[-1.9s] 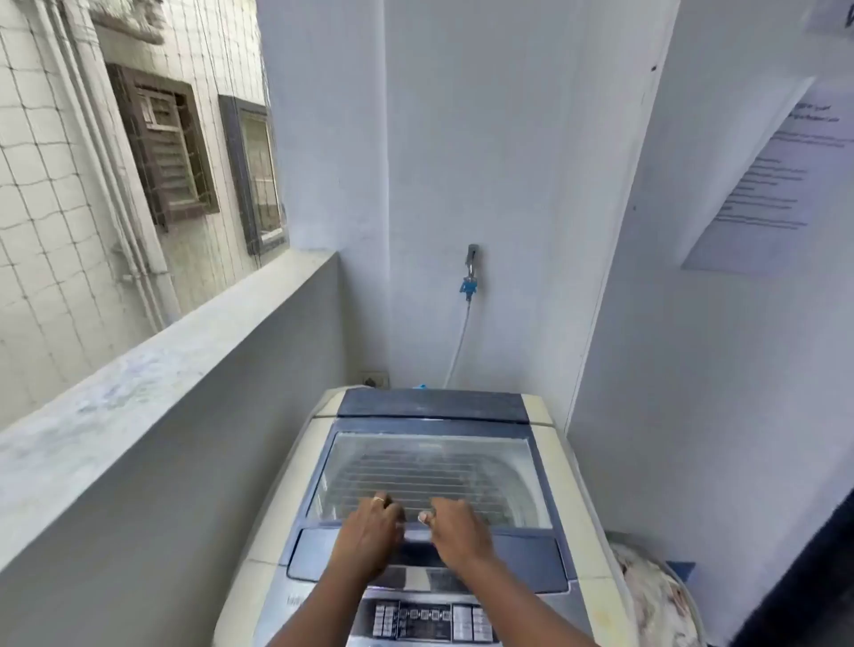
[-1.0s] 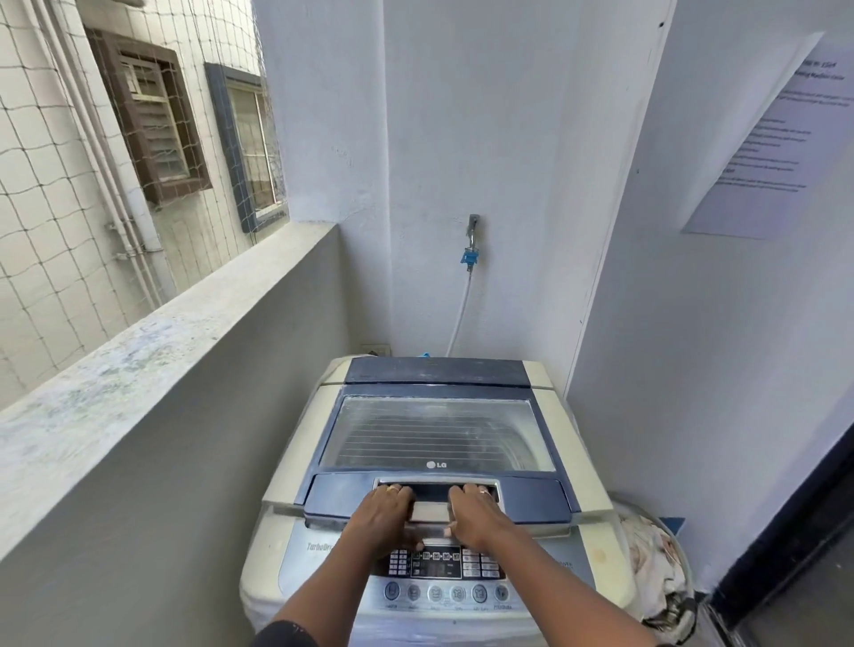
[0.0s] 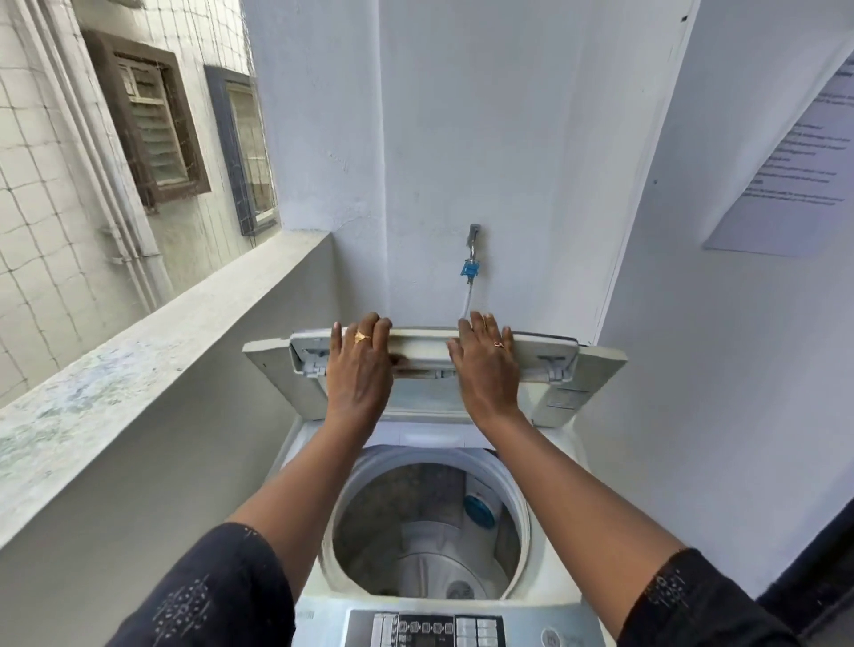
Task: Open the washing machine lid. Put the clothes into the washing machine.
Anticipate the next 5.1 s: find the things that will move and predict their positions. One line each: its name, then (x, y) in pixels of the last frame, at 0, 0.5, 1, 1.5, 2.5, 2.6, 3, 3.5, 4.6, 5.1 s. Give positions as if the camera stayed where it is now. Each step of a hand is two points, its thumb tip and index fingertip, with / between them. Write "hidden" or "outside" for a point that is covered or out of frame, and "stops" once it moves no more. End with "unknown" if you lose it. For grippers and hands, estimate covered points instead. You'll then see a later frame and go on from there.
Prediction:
washing machine lid with glass window: (434, 380) (441, 342) (438, 340) (436, 337) (262, 361) stops
white and tan patterned sheet: (668, 606) (668, 606) (668, 606) (668, 606) (668, 606) (668, 606) (668, 606) (668, 606) (624, 595) (665, 570)
left hand: (376, 358)/(382, 329) (406, 291)/(397, 262) (410, 278)/(400, 252) (414, 277)/(403, 253) (428, 399)/(412, 361) (438, 420)/(422, 379) (537, 454)/(512, 416) (690, 504)/(660, 472) (636, 614)/(608, 601) (663, 527)/(672, 549)
right hand: (452, 341)/(462, 320) (455, 275)/(462, 252) (453, 265)/(458, 252) (452, 270)/(460, 249) (455, 402)/(469, 366) (468, 424)/(482, 386) (550, 461)/(560, 421) (730, 507)/(729, 476) (653, 577)/(665, 577) (693, 563)/(678, 559)

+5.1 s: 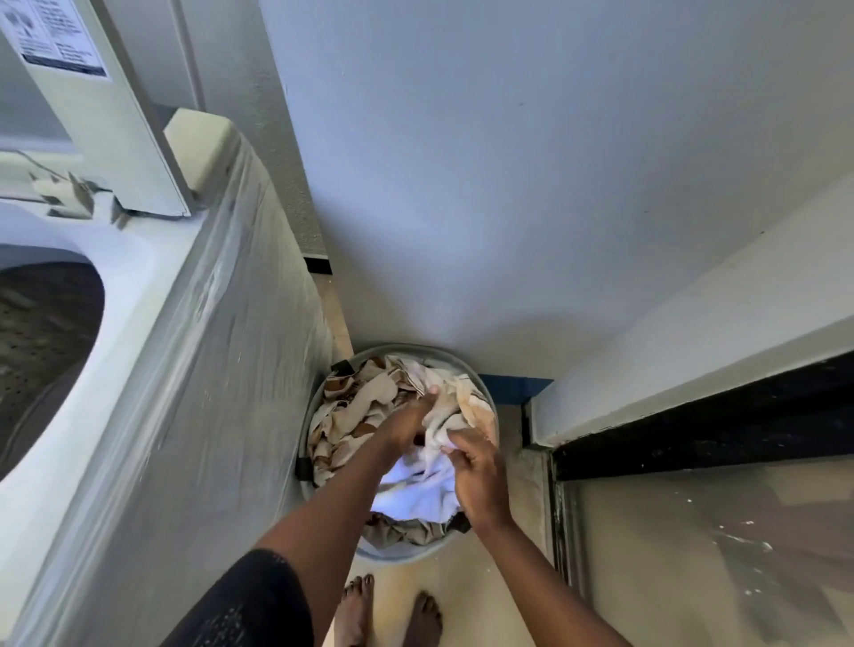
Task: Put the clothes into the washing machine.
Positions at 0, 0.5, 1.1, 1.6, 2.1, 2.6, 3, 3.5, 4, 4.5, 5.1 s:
white and tan patterned sheet: (407, 454) (429, 474) (477, 465) hidden hidden outside outside (75, 436) (207, 405) (252, 395) outside
left hand: (441, 391)/(449, 418) (454, 458)/(467, 463) (554, 238)/(510, 135) unknown
right hand: (455, 447)/(441, 436) (488, 447)/(482, 451) outside unknown

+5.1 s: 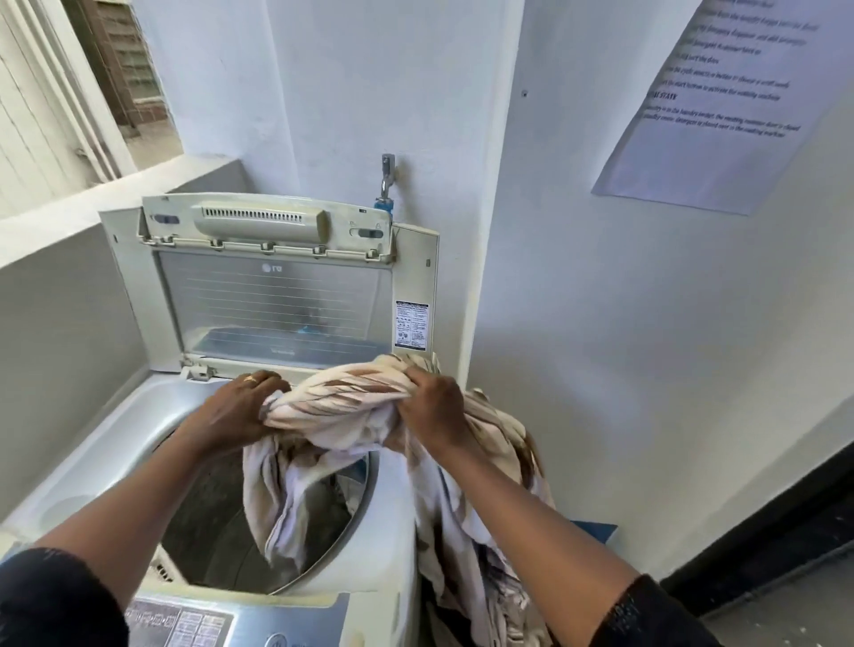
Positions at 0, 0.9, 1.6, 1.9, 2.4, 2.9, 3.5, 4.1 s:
white and tan patterned sheet: (400, 440) (434, 507) (424, 499) (393, 485) (301, 437) (358, 493) (399, 496) (295, 461)
left hand: (279, 436)/(287, 390) (456, 467)/(455, 416) (418, 457)/(432, 449) (360, 435)/(370, 400) (197, 372)/(201, 357) (297, 437)/(300, 412) (392, 484)/(409, 413) (222, 455)/(224, 376)
right hand: (407, 396)/(394, 374) (487, 476)/(486, 460) (444, 513)/(480, 455) (433, 435)/(426, 430) (274, 341)/(279, 323) (327, 435)/(327, 435) (429, 442)/(442, 453) (241, 390)/(266, 398)

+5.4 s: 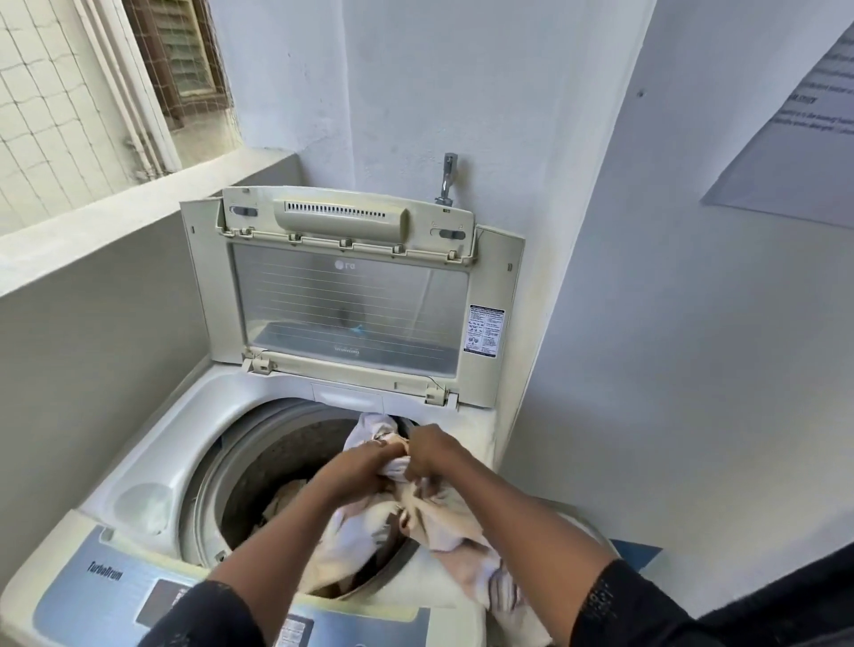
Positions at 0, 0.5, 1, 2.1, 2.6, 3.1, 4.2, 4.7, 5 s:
white and tan patterned sheet: (394, 514) (390, 492) (378, 522) (342, 528) (337, 511) stops
plain brown cloth: (439, 469) (439, 469) (439, 469) (439, 469) (439, 469) (439, 469) (551, 592) (574, 569) (609, 554)
left hand: (393, 485)/(412, 448) (304, 446)/(313, 424) (435, 500)/(432, 453) (342, 473)/(349, 453) (420, 423)/(414, 393) (586, 488)/(574, 450) (513, 612)/(491, 593) (549, 611)/(554, 600) (582, 616)/(574, 618)
right hand: (412, 476)/(419, 466) (314, 445)/(317, 426) (434, 453)/(445, 428) (373, 476)/(372, 467) (438, 435)/(437, 414) (626, 493)/(616, 462) (563, 610)/(568, 602) (545, 565)/(543, 582) (584, 548)/(574, 547)

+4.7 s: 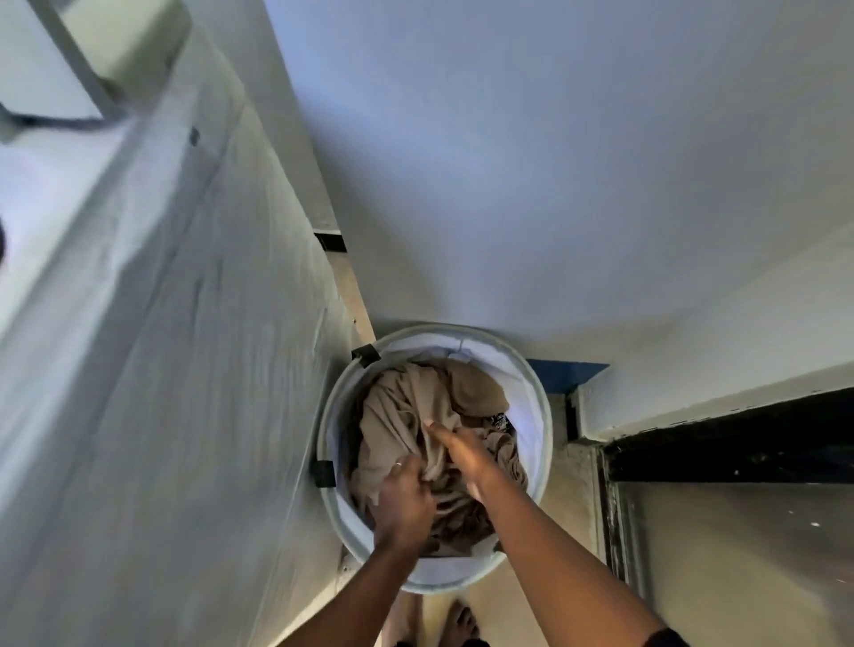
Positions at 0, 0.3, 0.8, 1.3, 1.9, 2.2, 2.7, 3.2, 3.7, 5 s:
left hand: (411, 483)/(425, 465) (438, 508)/(432, 504) (615, 325)/(483, 197) unknown
right hand: (419, 419)/(426, 433) (461, 404)/(448, 401) unknown

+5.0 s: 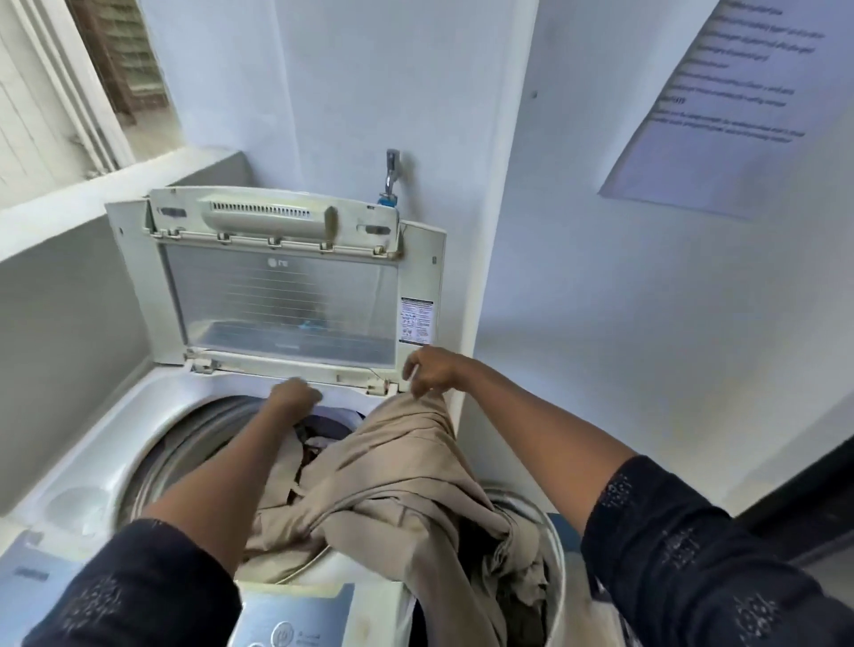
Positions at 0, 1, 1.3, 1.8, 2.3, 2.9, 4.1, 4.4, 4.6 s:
plain brown cloth: (400, 494) (406, 506) (405, 476) (352, 462) (386, 513) (407, 517) (356, 462) (388, 507) (392, 514)
left hand: (314, 391)/(306, 386) (424, 450)/(436, 438) (372, 399)/(393, 382) (253, 356)/(258, 334) (345, 456)/(357, 413) (388, 481)/(389, 455) (209, 475)/(188, 459) (377, 457)/(344, 406) (418, 530)/(407, 422)
right hand: (417, 395)/(408, 381) (456, 517)/(464, 481) (475, 441)/(467, 434) (388, 361)/(384, 350) (365, 481)/(361, 476) (485, 537)/(502, 477) (300, 500)/(295, 469) (411, 435)/(392, 433) (472, 460)/(463, 413)

